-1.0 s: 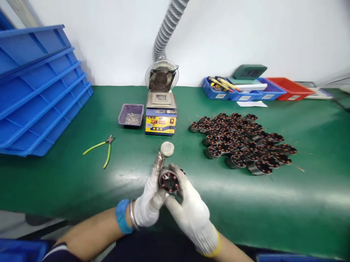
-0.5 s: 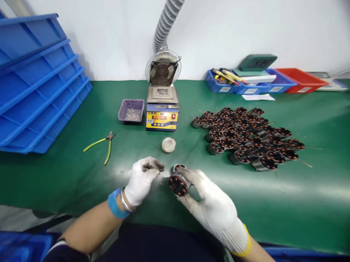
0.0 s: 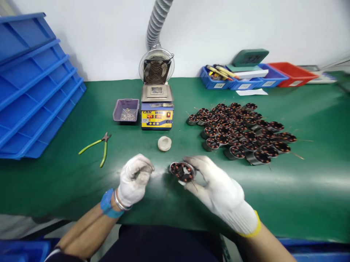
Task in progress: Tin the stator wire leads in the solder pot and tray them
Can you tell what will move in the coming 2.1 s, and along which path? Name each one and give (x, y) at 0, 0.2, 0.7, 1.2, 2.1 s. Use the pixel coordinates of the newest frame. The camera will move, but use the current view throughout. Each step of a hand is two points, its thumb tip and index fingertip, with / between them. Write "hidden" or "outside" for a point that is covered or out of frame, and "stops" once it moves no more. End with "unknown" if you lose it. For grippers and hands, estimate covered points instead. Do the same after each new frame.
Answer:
copper-wound motor stator: (184, 172) (182, 149) (177, 145) (178, 145) hidden
left hand: (151, 168)/(152, 169) (162, 158)/(151, 135) (164, 153)/(163, 136) (164, 154)/(164, 136) (163, 149)/(159, 133)
right hand: (184, 175)/(182, 159) (181, 157)/(181, 142) (177, 151)/(175, 141) (178, 146)/(176, 141) (155, 81)/(155, 77)

